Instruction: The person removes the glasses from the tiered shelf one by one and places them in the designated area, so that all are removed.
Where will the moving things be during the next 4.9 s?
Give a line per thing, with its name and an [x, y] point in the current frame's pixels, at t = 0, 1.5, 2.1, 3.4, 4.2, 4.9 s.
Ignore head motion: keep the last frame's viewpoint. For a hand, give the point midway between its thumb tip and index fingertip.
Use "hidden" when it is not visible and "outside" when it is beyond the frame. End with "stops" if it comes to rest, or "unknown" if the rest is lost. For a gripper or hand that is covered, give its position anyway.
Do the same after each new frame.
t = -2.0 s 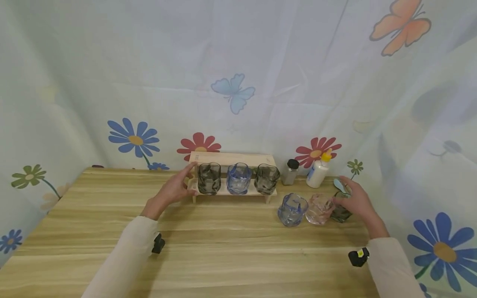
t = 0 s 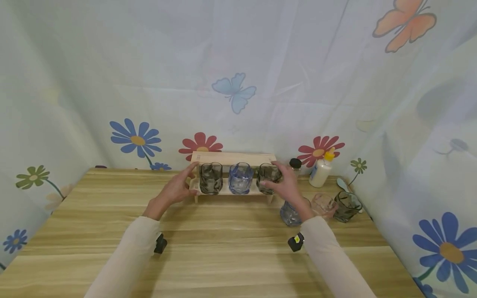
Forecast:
smoky green glass tumbler: [268, 178] [267, 179] [275, 178] [300, 204] [304, 226] [300, 232]
right hand: [262, 171] [258, 171] [266, 171] [288, 196] [292, 220] [288, 227]

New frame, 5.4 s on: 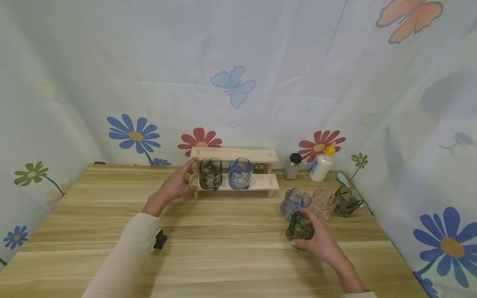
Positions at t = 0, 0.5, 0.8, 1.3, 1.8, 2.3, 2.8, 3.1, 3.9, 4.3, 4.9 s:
blue glass tumbler: [240, 174] [240, 174] [240, 174] [240, 174] [239, 174] [239, 174] [239, 175] [239, 175] [242, 176] [248, 176] [269, 179]
right hand: [289, 221] [289, 202] [276, 188] [251, 176] [236, 171] [229, 169] [228, 169] [228, 169] [231, 169] [238, 169] [258, 171]

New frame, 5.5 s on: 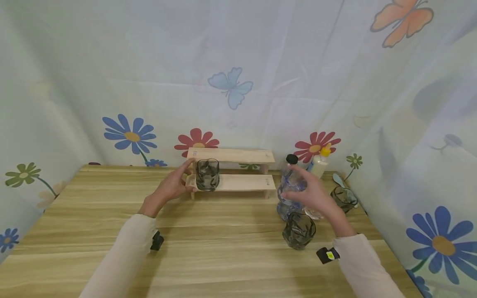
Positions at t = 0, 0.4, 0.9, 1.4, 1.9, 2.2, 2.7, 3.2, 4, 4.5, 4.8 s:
blue glass tumbler: [292, 187] [306, 195] [323, 209] [332, 218] [331, 226] stops
right hand: [280, 179] [293, 186] [308, 198] [318, 206] [317, 217] [315, 219] [317, 221] [318, 212] [266, 180] [239, 174] [227, 172]

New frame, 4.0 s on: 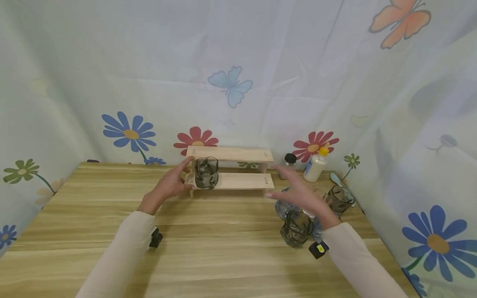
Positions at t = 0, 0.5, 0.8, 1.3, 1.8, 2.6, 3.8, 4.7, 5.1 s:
smoky green glass tumbler: [206, 173] [206, 173] [206, 173] [206, 173] [206, 172] [205, 172] [238, 171] [301, 179] [324, 189]
right hand: [265, 178] [238, 172] [226, 171] [209, 168] [202, 166] [197, 168] [229, 166] [290, 174] [314, 180]

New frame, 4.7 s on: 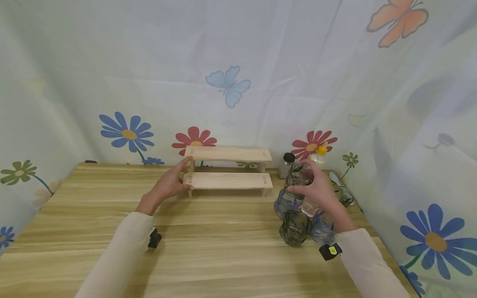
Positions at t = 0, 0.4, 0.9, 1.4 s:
smoky green glass tumbler: [300, 179] [323, 188] [350, 201] [362, 212]
right hand: [289, 173] [312, 180] [337, 191] [348, 203]

